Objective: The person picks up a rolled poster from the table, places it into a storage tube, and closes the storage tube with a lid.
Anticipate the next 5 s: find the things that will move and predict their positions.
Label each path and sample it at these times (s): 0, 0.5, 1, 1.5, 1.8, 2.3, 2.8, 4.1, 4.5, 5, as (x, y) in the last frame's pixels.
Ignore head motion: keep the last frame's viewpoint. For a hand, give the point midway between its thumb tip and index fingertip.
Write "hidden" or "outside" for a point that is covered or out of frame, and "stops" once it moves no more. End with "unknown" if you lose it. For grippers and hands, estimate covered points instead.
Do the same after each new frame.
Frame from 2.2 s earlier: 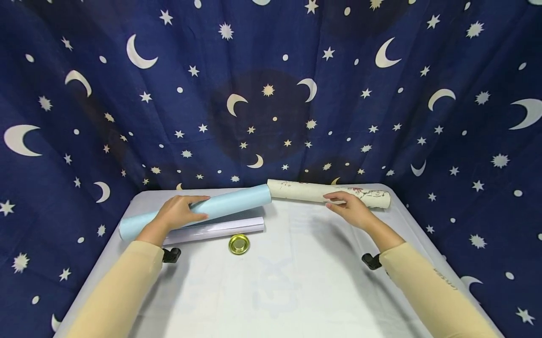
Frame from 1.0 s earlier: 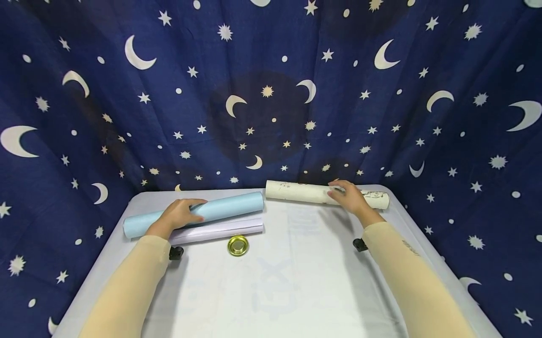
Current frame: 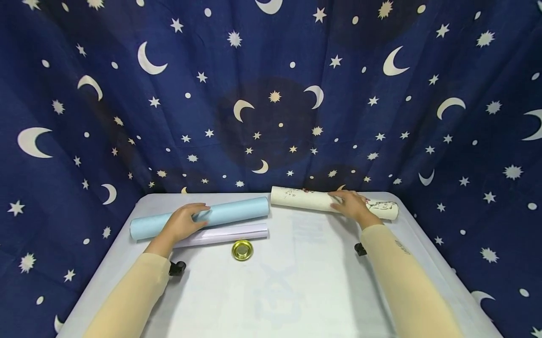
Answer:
white floral storage tube: (334, 202) (334, 203) (336, 206) (340, 210) (343, 210) (344, 214) (342, 219) (336, 229) (332, 232) (330, 231)
rolled white poster: (218, 237) (218, 237) (216, 235) (216, 235) (216, 236) (214, 235) (207, 230) (210, 225) (211, 226) (218, 224)
left hand: (217, 215) (222, 226) (221, 235) (222, 235) (221, 237) (219, 235) (211, 231) (216, 226) (218, 226) (225, 223)
right hand: (339, 199) (337, 202) (338, 205) (342, 208) (346, 209) (348, 212) (346, 218) (341, 229) (336, 231) unknown

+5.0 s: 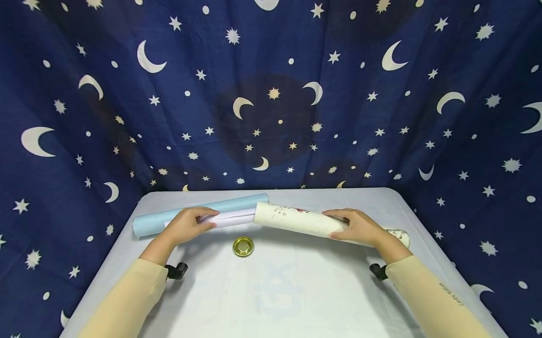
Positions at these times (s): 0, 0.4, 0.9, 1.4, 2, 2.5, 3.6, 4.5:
rolled white poster: (218, 221) (225, 219) (235, 218) (239, 220) (242, 219) (245, 219) (244, 221) (240, 223)
left hand: (226, 220) (231, 219) (239, 218) (243, 220) (234, 218) (210, 216) (217, 217) (232, 220)

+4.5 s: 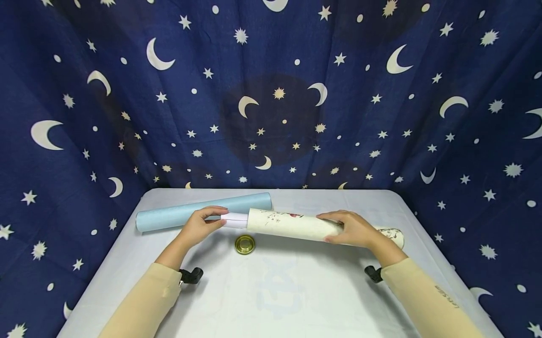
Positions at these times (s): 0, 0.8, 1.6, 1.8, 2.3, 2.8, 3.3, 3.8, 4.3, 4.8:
left hand: (235, 218) (239, 216) (240, 217) (242, 218) (246, 219) (251, 221) (251, 222) (249, 221) (247, 227) (248, 234)

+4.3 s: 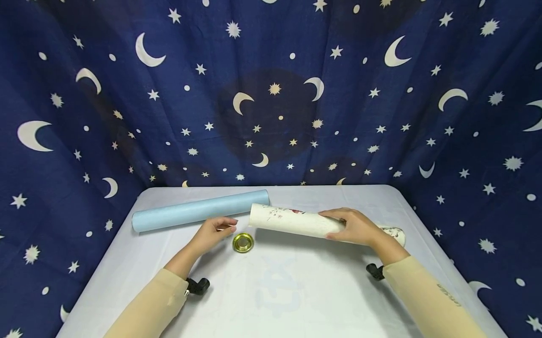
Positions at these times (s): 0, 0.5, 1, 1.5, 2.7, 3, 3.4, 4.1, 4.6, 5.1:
round gold lid: (243, 242) (243, 242) (242, 243) (242, 242) (238, 241) (235, 237) (233, 229) (235, 214) (242, 211) (245, 212)
left hand: (244, 226) (245, 233) (250, 242) (252, 244) (249, 244) (245, 240) (243, 230) (244, 216) (251, 213) (253, 214)

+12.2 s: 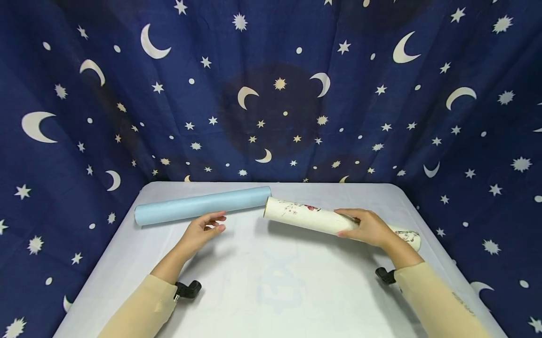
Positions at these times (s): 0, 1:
white floral storage tube: (340, 223) (352, 212)
round gold lid: (266, 207) (283, 198)
left hand: (234, 220) (211, 223)
right hand: (345, 223) (356, 211)

